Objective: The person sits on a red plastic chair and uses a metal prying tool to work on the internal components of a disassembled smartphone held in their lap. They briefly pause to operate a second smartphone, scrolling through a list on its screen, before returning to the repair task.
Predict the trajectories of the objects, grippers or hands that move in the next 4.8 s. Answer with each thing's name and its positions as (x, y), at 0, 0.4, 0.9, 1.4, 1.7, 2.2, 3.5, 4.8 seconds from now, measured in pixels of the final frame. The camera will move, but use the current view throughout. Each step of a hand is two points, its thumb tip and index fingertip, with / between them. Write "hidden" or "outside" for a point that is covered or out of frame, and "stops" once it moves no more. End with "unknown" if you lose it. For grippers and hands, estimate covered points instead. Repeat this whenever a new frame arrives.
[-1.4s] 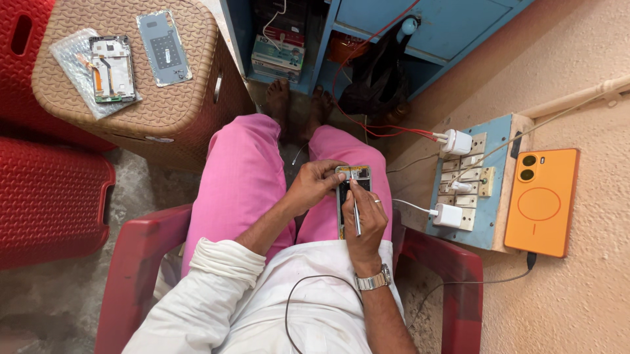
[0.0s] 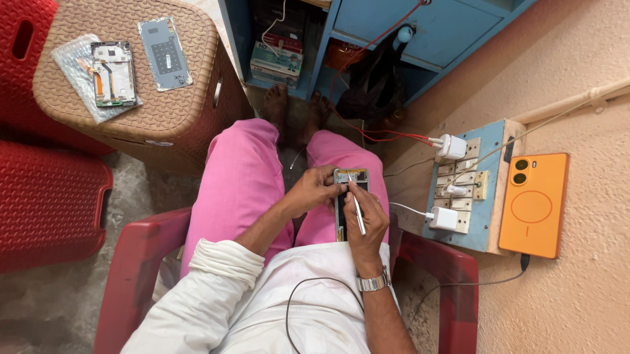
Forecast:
metal prying tool: (357, 208) (347, 213) (344, 212) (351, 210) (347, 211) (348, 210) (363, 208) (365, 200)
right hand: (349, 196)/(351, 182) (342, 200)/(345, 185) (340, 200)/(345, 184) (345, 197)/(350, 183) (342, 199)/(345, 184) (342, 197)/(344, 183) (356, 194)/(359, 183) (355, 185)/(352, 177)

